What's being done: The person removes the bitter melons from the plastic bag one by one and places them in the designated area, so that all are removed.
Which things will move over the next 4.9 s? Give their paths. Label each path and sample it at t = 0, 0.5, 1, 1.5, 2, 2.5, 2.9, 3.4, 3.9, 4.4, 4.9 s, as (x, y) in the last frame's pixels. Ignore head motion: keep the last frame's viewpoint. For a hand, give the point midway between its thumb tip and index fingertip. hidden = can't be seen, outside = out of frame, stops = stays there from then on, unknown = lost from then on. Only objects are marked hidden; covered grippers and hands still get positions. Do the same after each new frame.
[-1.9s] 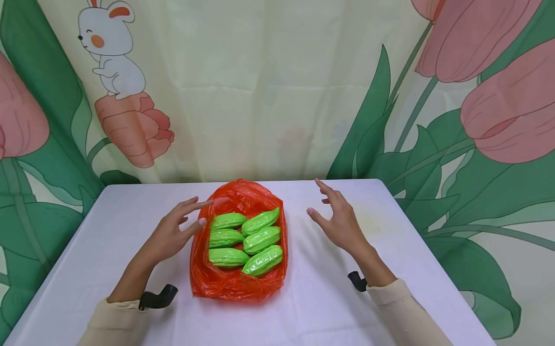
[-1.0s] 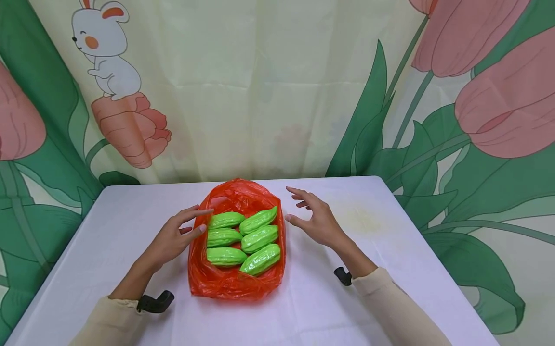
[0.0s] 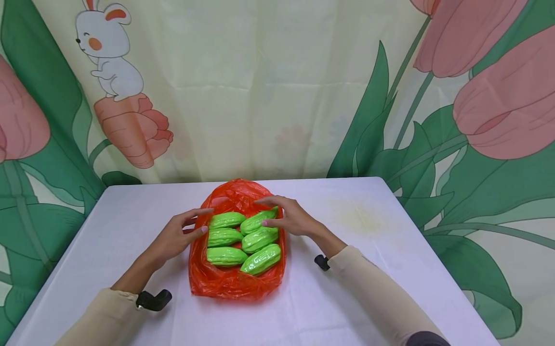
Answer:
green bitter melon: (258, 222) (258, 222) (257, 222) (255, 214) (259, 203) (277, 197) (293, 197) (302, 201) (302, 206) (301, 208) (303, 211)
right hand: (261, 215) (256, 218) (258, 222) (255, 214) (261, 203) (278, 197) (295, 196) (304, 202) (303, 205) (302, 205) (300, 198)

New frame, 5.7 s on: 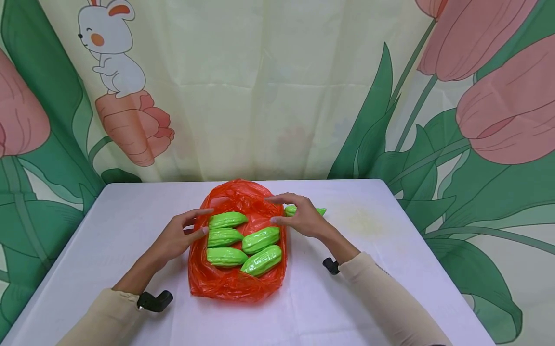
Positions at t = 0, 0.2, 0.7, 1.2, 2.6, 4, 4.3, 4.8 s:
green bitter melon: (261, 239) (261, 239) (261, 239) (260, 239) (261, 220) (303, 211) (309, 213) (318, 214)
right hand: (271, 212) (264, 220) (259, 235) (258, 241) (260, 221) (303, 210) (309, 211) (317, 213)

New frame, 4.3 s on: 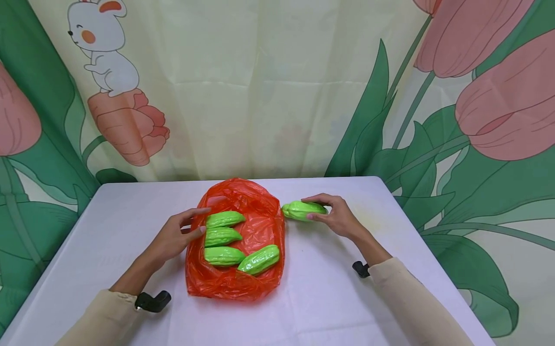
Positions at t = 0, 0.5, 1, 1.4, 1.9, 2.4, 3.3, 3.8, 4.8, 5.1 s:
green bitter melon: (306, 211) (316, 212) (327, 206) (335, 204) (343, 204) (342, 209) stops
right hand: (307, 210) (314, 211) (327, 205) (335, 202) (343, 202) (343, 206) (340, 202) (318, 199) (269, 240) (259, 253)

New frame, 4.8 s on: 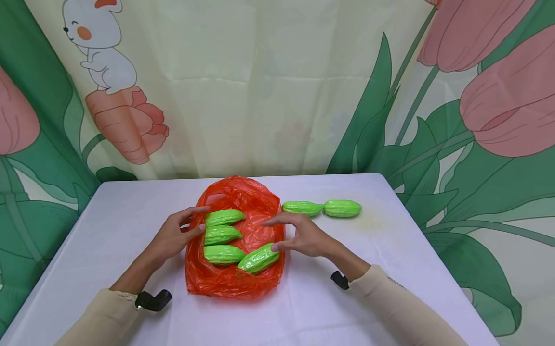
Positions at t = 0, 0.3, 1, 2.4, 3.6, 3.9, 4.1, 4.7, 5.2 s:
green bitter melon: (259, 258) (259, 258) (258, 257) (256, 250) (275, 235) (283, 230) (289, 227) (302, 222) (302, 221)
right hand: (268, 239) (258, 252) (257, 262) (258, 253) (276, 238) (285, 231) (291, 228) (305, 223) (307, 222)

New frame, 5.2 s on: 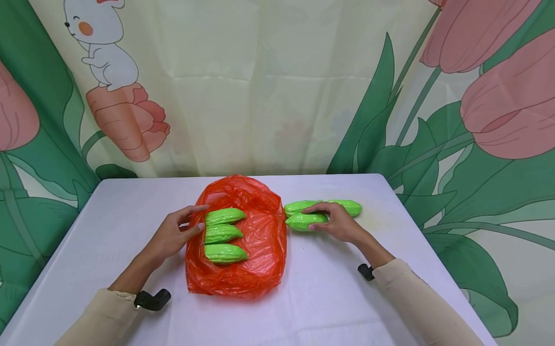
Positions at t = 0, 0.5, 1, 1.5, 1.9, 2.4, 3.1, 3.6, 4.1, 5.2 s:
right hand: (308, 222) (307, 225) (306, 224) (308, 220) (301, 216) (279, 219) (255, 213) (238, 211) (228, 210) (220, 216)

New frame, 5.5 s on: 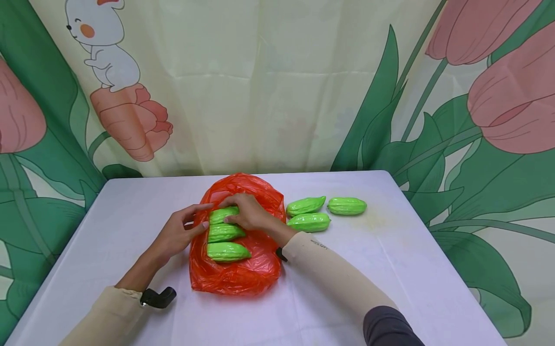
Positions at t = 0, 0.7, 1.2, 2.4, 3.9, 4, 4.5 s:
green bitter melon: (225, 214) (226, 215) (229, 213) (254, 201) (306, 196) (310, 196) (327, 197)
right hand: (222, 215) (224, 216) (230, 214) (254, 201) (308, 196) (312, 197) (330, 197)

